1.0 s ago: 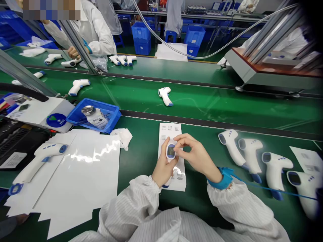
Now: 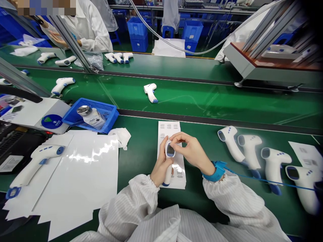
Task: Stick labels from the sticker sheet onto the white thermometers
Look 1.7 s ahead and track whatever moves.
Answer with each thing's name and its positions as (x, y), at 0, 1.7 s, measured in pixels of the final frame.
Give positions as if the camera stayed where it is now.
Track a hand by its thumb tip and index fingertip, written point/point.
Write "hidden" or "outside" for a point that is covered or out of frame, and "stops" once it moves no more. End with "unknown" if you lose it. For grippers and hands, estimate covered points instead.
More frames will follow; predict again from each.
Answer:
white infrared thermometer: (169, 158) (161, 151)
left hand: (173, 157)/(167, 137) (164, 148)/(158, 133)

